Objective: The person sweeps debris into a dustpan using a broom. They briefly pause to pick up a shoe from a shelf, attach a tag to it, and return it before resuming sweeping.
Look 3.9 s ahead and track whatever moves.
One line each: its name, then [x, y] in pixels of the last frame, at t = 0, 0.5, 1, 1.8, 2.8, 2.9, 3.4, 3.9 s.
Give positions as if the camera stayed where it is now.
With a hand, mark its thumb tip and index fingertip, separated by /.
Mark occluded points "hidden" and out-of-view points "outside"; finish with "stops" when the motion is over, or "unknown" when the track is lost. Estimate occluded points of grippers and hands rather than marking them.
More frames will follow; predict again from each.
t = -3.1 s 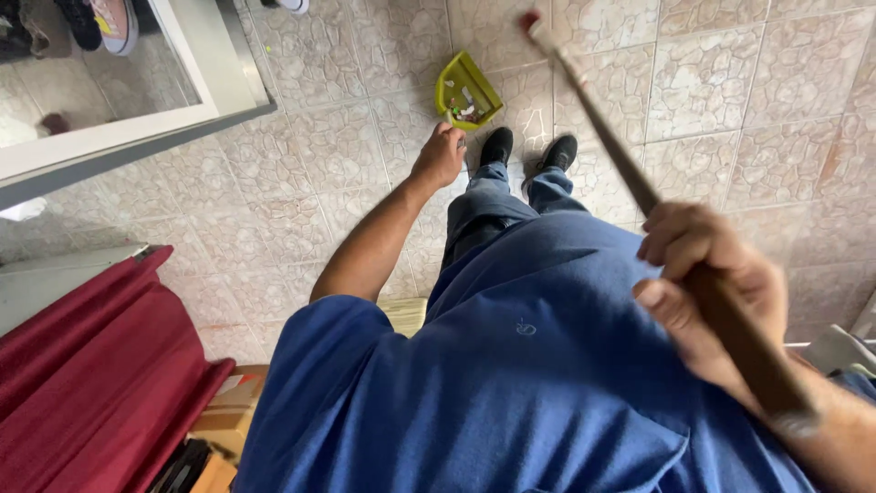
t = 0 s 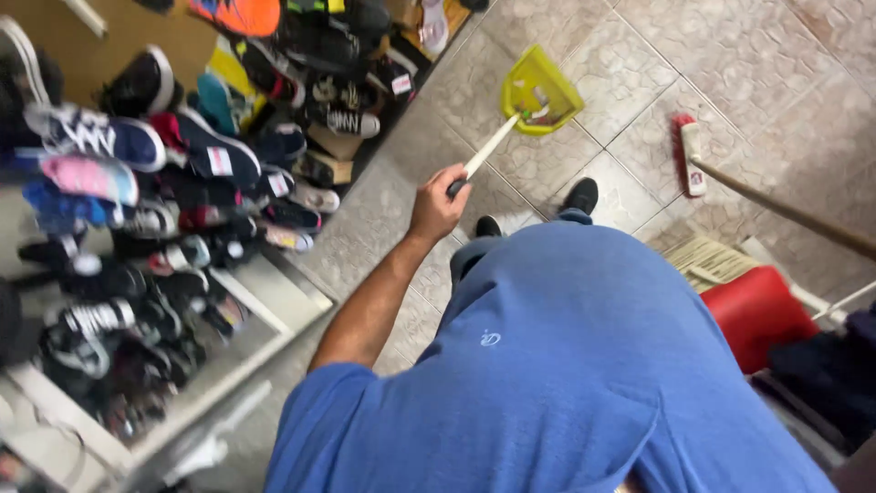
yellow long-handled dustpan: [539, 93] [575, 98] [419, 219] [355, 350] [341, 449] [346, 449] [339, 444] [342, 411]
red-bristled broom with wooden handle: hidden hidden hidden [349, 321] [260, 430] [275, 436] [280, 465] [263, 459]
left hand: [468, 188]/[466, 177] [541, 196]/[537, 187] [438, 293]/[432, 285] [388, 407]/[384, 404] outside/[384, 490] [390, 491]/[385, 488] [382, 484]/[378, 482] [373, 432]/[367, 430]

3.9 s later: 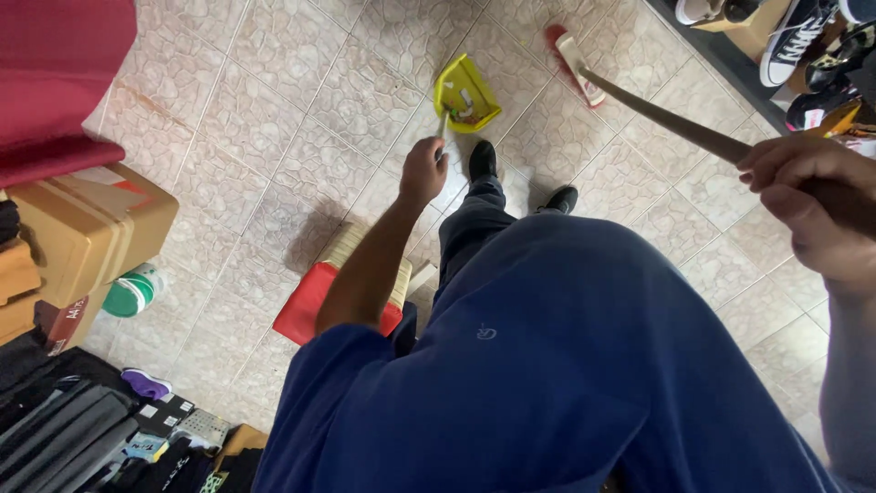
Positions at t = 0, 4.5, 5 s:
yellow long-handled dustpan: [465, 96] [480, 74] [480, 74]
left hand: [445, 154]/[444, 143] [497, 173]/[491, 171] [470, 131]/[449, 100]

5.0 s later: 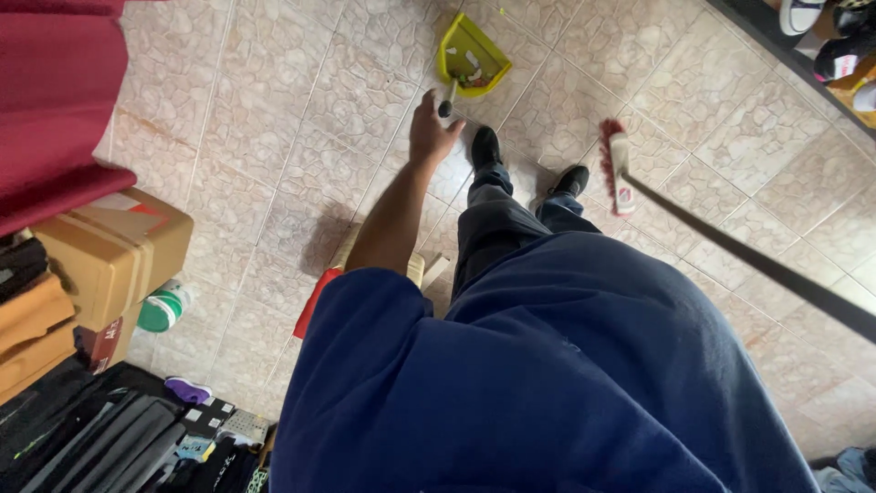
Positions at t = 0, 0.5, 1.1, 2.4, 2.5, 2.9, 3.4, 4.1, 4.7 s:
yellow long-handled dustpan: [472, 58] [465, 61] [449, 64] [442, 62] [441, 68] [433, 68] [424, 79] [296, 125] [254, 113]
red-bristled broom with wooden handle: hidden [667, 106] [534, 114] [498, 117] [503, 122] [581, 116] [610, 108] [285, 28] [245, 22]
left hand: [463, 120]/[438, 90] [464, 105]/[451, 90] [466, 105]/[452, 90] [461, 106]/[448, 94] [460, 107]/[447, 94] [455, 120]/[444, 106] [419, 133]/[409, 124] [294, 199]/[284, 193] [237, 195]/[231, 186]

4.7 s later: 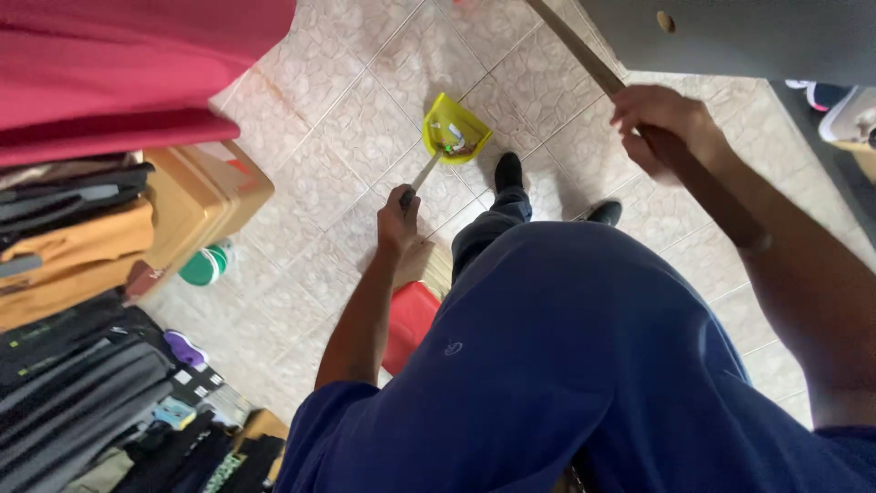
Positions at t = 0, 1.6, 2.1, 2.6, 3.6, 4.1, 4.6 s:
yellow long-handled dustpan: [453, 131] [527, 111] [525, 117] [523, 110] [506, 105] stops
red-bristled broom with wooden handle: [616, 90] hidden hidden [686, 263] [588, 248] [627, 240] [573, 204]
left hand: [416, 199]/[410, 189] [475, 151]/[477, 137] [491, 152]/[498, 138] [494, 138]/[502, 125] [496, 138]/[503, 121] [489, 134]/[493, 120] [484, 132]/[488, 115]

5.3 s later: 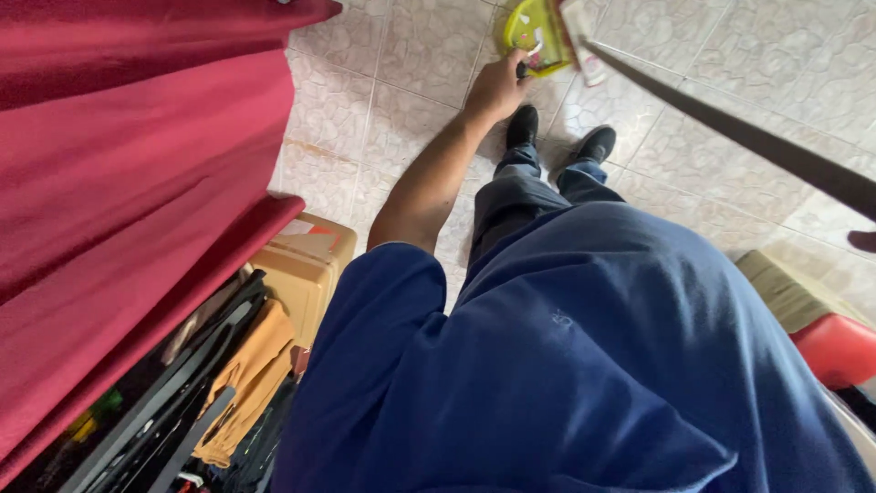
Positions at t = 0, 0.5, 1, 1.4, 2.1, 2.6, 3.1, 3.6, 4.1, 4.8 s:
yellow long-handled dustpan: [538, 36] [547, 40] [619, 91] [619, 91] [619, 91] [619, 91] [619, 91] [619, 91] [582, 37] [555, 37]
red-bristled broom with wooden handle: [725, 126] [734, 190] [737, 215] outside outside outside outside [846, 271] [801, 234] [831, 131]
left hand: [534, 80]/[528, 56] [540, 41]/[518, 19] outside outside outside outside outside outside [495, 96]/[532, 69] [522, 104]/[524, 86]
right hand: [837, 219]/[820, 215] [725, 288]/[730, 261] [761, 324]/[734, 321] [830, 363]/[875, 266] [757, 364]/[780, 148] outside outside [828, 258]/[803, 234] [827, 294]/[777, 280] [812, 179]/[824, 173]

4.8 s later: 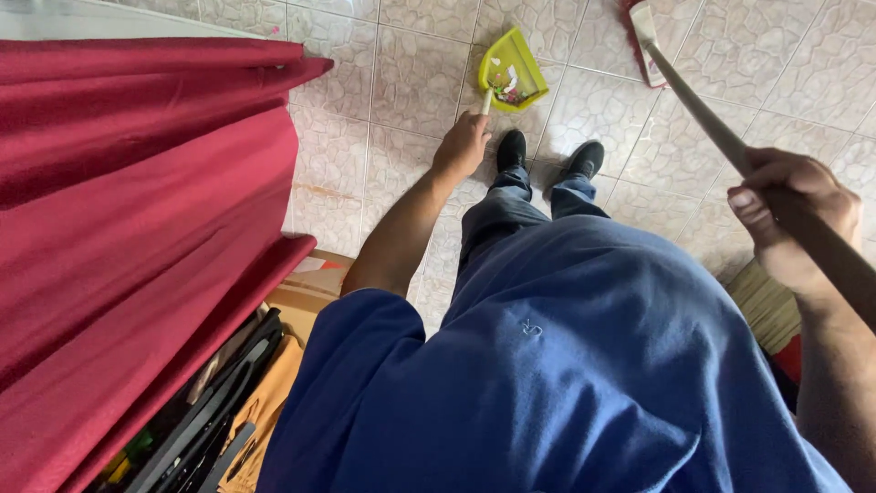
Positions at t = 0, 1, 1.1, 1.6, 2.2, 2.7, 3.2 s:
yellow long-handled dustpan: [511, 73] [495, 87] [492, 89] [485, 95] [471, 101] [457, 114] [446, 123]
red-bristled broom with wooden handle: [732, 148] [639, 165] [660, 157] [593, 164] [665, 126] [559, 162] [509, 171]
left hand: [489, 136]/[489, 120] [493, 146]/[487, 137] [489, 150]/[485, 143] [492, 151]/[486, 145] [453, 177]/[450, 164] [466, 154]/[462, 142] [448, 172]/[443, 159]
right hand: [734, 190]/[746, 183] [757, 241]/[758, 224] [766, 227]/[767, 212] [607, 203]/[613, 190] [731, 144]/[737, 145] [555, 166]/[562, 161] [595, 157]/[599, 162]

